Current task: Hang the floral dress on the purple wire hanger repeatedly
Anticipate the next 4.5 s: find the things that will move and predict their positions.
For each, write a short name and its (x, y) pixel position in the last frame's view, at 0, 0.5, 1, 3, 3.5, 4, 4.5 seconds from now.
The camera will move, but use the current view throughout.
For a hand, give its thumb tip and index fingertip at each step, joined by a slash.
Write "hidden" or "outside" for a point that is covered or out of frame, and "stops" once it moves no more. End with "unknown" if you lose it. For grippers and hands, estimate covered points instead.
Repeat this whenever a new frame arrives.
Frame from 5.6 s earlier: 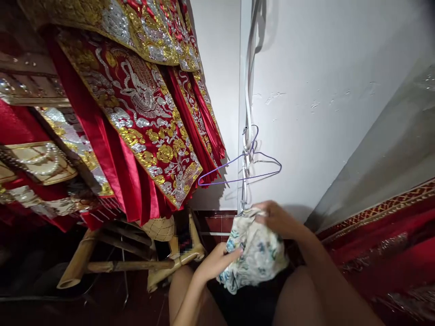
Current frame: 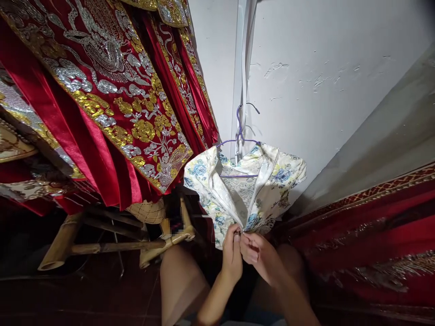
white floral dress: (239, 195) (242, 199) (238, 194) (223, 234) (242, 263) (238, 237) (230, 207)
left hand: (237, 234)/(243, 227) (237, 229)/(242, 233) (230, 198)/(230, 184) (281, 261)/(294, 250) (246, 218)/(250, 233) (202, 232)/(203, 223) (195, 180)/(192, 190)
right hand: (244, 234)/(249, 245) (243, 187)/(251, 200) (241, 164)/(241, 172) (242, 226)/(240, 223) unknown

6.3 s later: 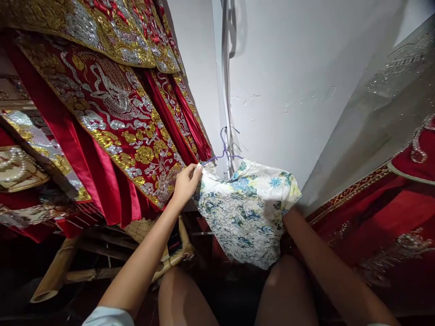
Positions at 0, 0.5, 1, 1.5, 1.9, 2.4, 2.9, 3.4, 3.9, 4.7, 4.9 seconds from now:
white floral dress: (246, 208) (241, 196) (190, 251) (223, 197) (233, 206) (225, 207) (227, 206) (226, 207) (228, 199) (236, 201) (238, 201)
purple wire hanger: (228, 161) (219, 150) (197, 208) (243, 157) (234, 166) stops
left hand: (202, 167)/(203, 171) (202, 158)/(200, 162) (220, 165)/(222, 187) unknown

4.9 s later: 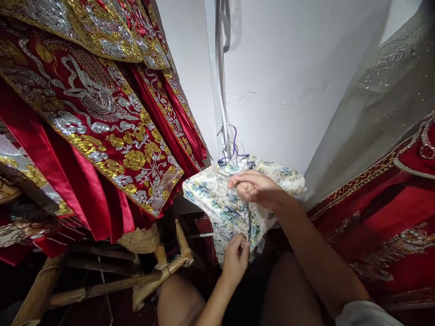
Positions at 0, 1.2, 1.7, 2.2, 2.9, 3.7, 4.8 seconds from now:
white floral dress: (239, 205) (241, 203) (252, 233) (247, 275) (221, 229) (227, 228) (250, 212)
purple wire hanger: (234, 158) (234, 158) (234, 158) (234, 158) (234, 158) (248, 170) (236, 169)
right hand: (235, 176)/(231, 188) (241, 224)/(245, 242) (253, 224)/(252, 238) (252, 252)/(249, 258) (241, 184)/(239, 187) (257, 202)/(251, 197) unknown

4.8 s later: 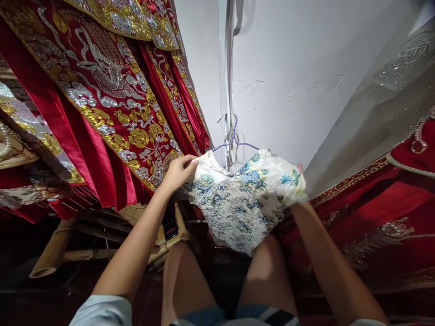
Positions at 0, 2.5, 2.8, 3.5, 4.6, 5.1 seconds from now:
white floral dress: (243, 197) (220, 204) (218, 201) (230, 192) (227, 193) (223, 185)
purple wire hanger: (234, 156) (222, 154) stops

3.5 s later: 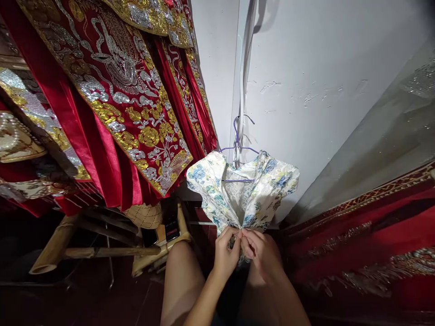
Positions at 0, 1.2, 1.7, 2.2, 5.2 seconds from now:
white floral dress: (239, 197) (239, 200) (234, 190) (249, 197) (239, 249)
left hand: (239, 236)/(242, 241) (233, 187)/(235, 175) (190, 153)/(193, 155) (206, 186)/(206, 188) (194, 232)/(197, 229)
right hand: (242, 229)/(243, 243) (243, 172)/(238, 182) (240, 197)/(240, 206) (247, 214)/(246, 226) (262, 208)/(262, 218)

